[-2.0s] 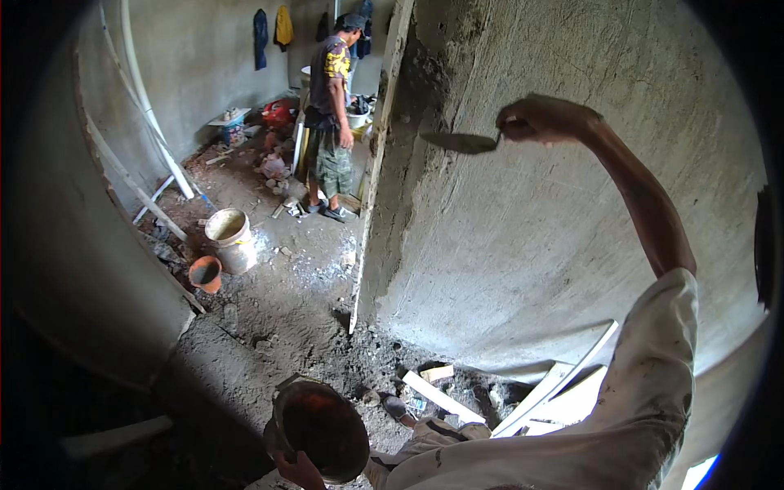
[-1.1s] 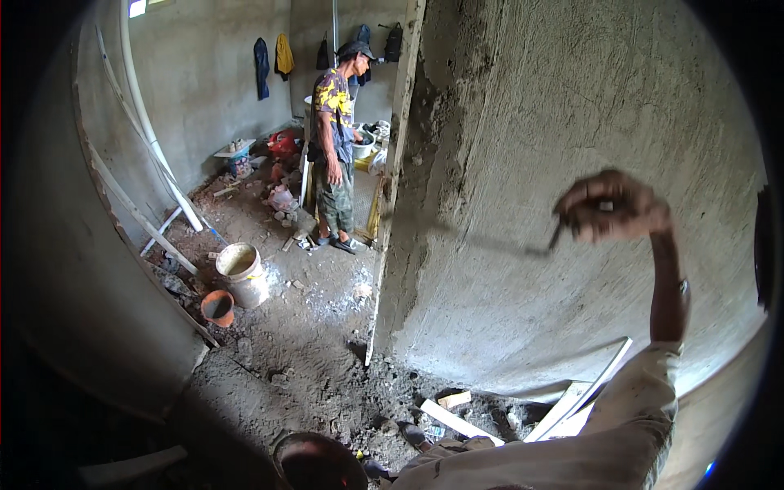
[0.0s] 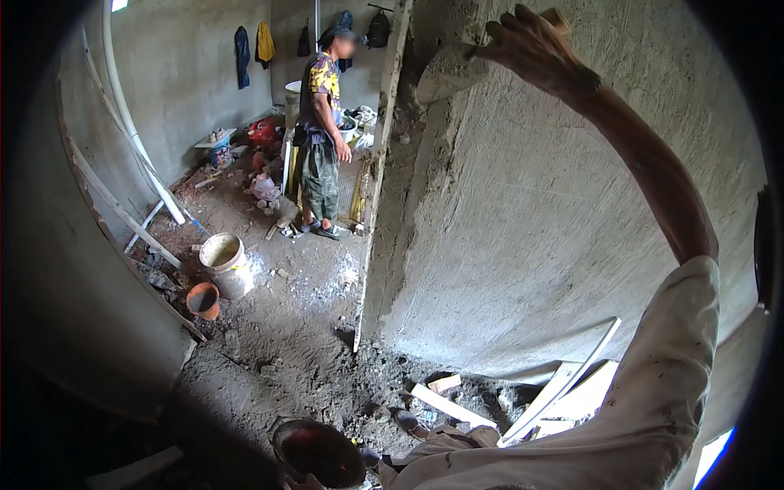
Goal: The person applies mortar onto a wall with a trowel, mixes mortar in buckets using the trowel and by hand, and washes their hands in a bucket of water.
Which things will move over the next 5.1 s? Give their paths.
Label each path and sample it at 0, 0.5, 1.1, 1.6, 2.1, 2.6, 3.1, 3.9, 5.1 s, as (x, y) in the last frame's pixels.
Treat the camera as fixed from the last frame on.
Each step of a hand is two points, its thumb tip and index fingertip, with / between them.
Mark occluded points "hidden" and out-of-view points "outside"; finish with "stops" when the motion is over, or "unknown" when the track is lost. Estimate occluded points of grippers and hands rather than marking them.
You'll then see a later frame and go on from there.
steel trowel with wooden handle: (459, 67) outside (454, 44) (469, 267) (365, 391) (380, 434) (392, 410) (357, 411) (514, 56)
dark mortar bucket with yellow-green handle: (318, 454) (332, 449) (309, 445) (319, 441) (330, 410) (368, 406) (358, 404) (309, 457) (333, 438)
left hand: (310, 471)/(285, 472) (320, 469)/(301, 468) (301, 466)/(276, 466) (300, 456)/(280, 450) (307, 422)/(296, 418) (341, 416)/(332, 420) (335, 414)/(326, 413) (287, 472)/(279, 474) (315, 462)/(298, 461)
right hand: (497, 50)/(473, 45) outside (496, 26)/(493, 25) (501, 297)/(494, 282) (406, 405)/(396, 395) (408, 442)/(395, 427) (439, 416)/(433, 405) (411, 412)/(406, 397) (559, 63)/(544, 50)

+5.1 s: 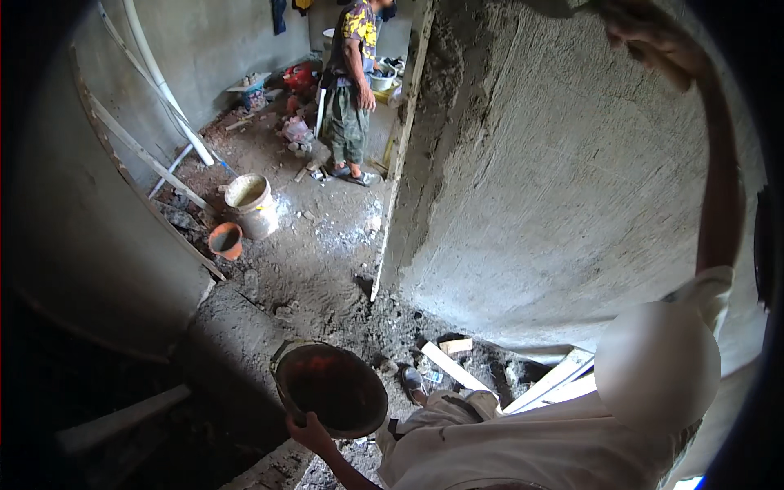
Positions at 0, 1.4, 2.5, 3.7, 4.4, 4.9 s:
steel trowel with wooden handle: (557, 7) (476, 49) hidden (354, 351) (355, 390) (397, 348)
dark mortar bucket with yellow-green handle: (331, 390) (318, 396) (291, 414) (333, 376) (341, 366) (331, 377)
left hand: (309, 413)/(293, 410) (298, 410)/(282, 399) (268, 424)/(255, 426) (312, 381)/(303, 385) (301, 375)/(294, 381) (299, 386)/(290, 388)
right hand: (607, 21)/(591, 6) (545, 25)/(505, 22) (395, 412)/(397, 403) (381, 368)/(382, 360) (395, 406)/(395, 390) (448, 361)/(446, 350)

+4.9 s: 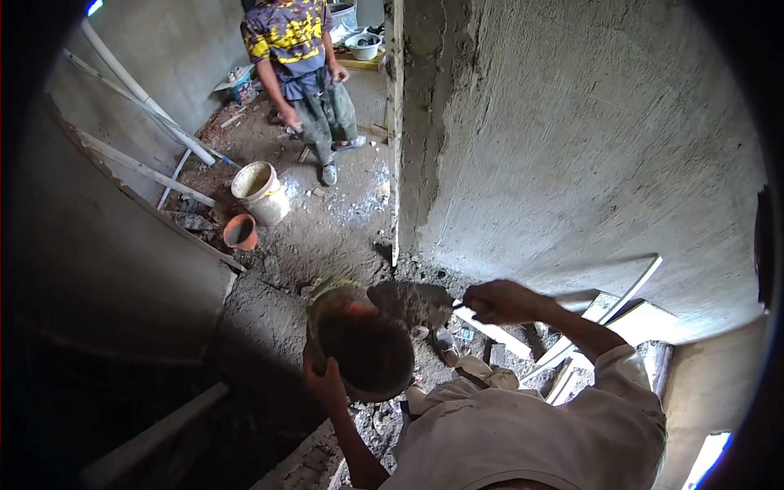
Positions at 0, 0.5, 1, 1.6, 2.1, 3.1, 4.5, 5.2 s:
steel trowel with wooden handle: (423, 303) (455, 273) (502, 12) (450, 56) (456, 23) (432, 73) (538, 409) (530, 309)
dark mortar bucket with yellow-green handle: (360, 343) (336, 375) (352, 354) (350, 358) (343, 373) (351, 362) (350, 379) (425, 384)
left hand: (329, 357)/(321, 360) (319, 396)/(307, 399) (327, 381)/(315, 383) (327, 380)/(314, 381) (326, 394)/(310, 389) (331, 385)/(314, 379) (324, 395)/(311, 396) (401, 408)/(387, 409)
right hand: (476, 310)/(472, 299) (531, 234)/(515, 226) (539, 20)/(534, 15) (484, 39)/(468, 36) (519, 12)/(493, 5) (486, 59)/(480, 51) (521, 403)/(521, 406) (537, 332)/(540, 325)

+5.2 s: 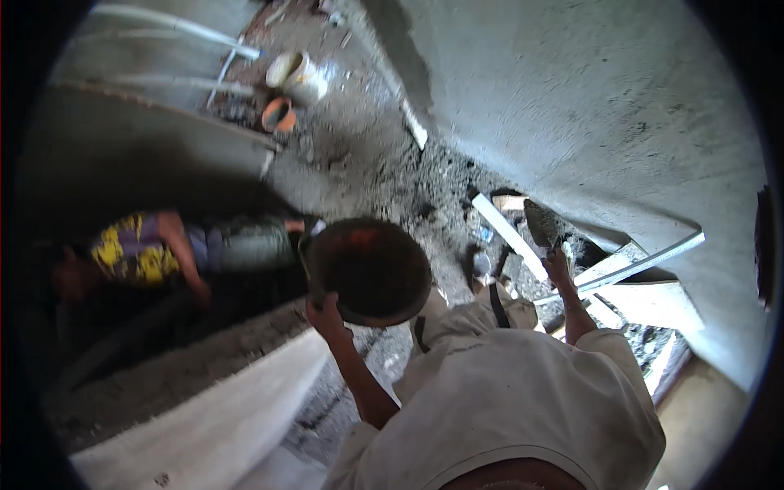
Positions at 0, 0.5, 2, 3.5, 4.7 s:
steel trowel with wooden handle: (543, 228) (472, 250) (324, 281) (306, 285) (563, 292)
dark mortar bucket with yellow-green handle: (368, 272) (363, 283) (301, 265) (289, 287) (358, 325)
left hand: (334, 289)/(324, 287) (319, 307)/(309, 310) (254, 287)/(245, 295) (264, 305)/(256, 312) (348, 341)/(346, 341)
right hand: (542, 258)/(551, 251) (485, 273)/(484, 251) (382, 292)/(369, 282) (334, 292)/(338, 283) (539, 304)/(545, 304)

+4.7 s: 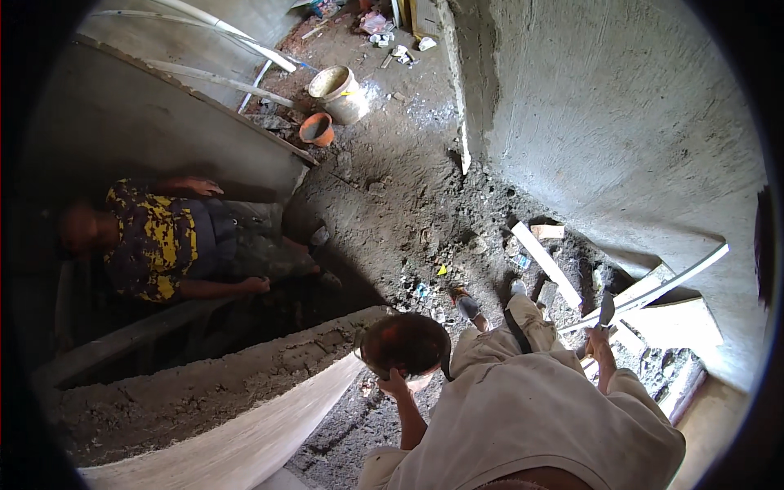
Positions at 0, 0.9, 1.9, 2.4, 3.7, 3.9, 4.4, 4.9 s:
steel trowel with wooden handle: (606, 312) (557, 249) (522, 213) (422, 112) (333, 53) (324, 40) (325, 86) (343, 105)
dark mortar bucket with yellow-green handle: (404, 348) (420, 404) (418, 406) (424, 351) (330, 210) (342, 154) (353, 137) (358, 151)
left hand: (392, 365)/(388, 365) (413, 388)/(407, 393) (399, 361)/(393, 369) (381, 304)/(374, 316) (329, 186)/(332, 193) (329, 148)/(328, 156) (344, 132)/(344, 135) (353, 146)/(354, 150)
right hand: (585, 325)/(590, 325) (540, 269)/(547, 266) (507, 232)/(514, 231) (416, 132)/(424, 131) (348, 52)/(353, 51) (338, 46)/(340, 44) (338, 93)/(335, 92) (347, 108)/(347, 109)

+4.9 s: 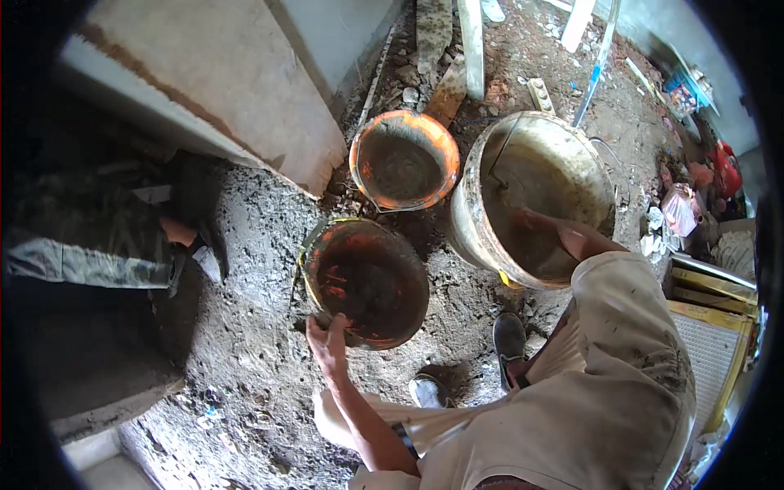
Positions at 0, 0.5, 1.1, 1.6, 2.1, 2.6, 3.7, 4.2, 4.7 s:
steel trowel with wooden handle: (505, 196) (486, 99) (411, 95) (418, 95) (422, 77) (439, 72) (422, 77) (404, 98) (345, 243)
dark mortar bucket with yellow-green handle: (365, 284) (341, 297) (336, 300) (336, 300) (336, 300) (336, 300) (339, 307) (317, 316) (296, 345)
small orange bucket: (403, 162) (403, 162) (403, 162) (423, 154) (365, 163) (219, 341) (268, 389) stops
left hand: (342, 310)/(333, 313) (296, 313)/(281, 305) (361, 239)/(345, 229) (408, 168)/(400, 171) (325, 169)/(323, 171) (202, 379)/(205, 368) (295, 291)/(289, 289) (282, 307)/(285, 305) (272, 350)/(277, 347)
right hand: (495, 212)/(494, 207) (528, 182)/(535, 156) (463, 170)/(476, 141) (471, 167)/(488, 137) (465, 167)/(485, 135) (474, 160)/(492, 132) (470, 157)/(487, 125) (463, 164)/(472, 128) (388, 245)/(383, 235)

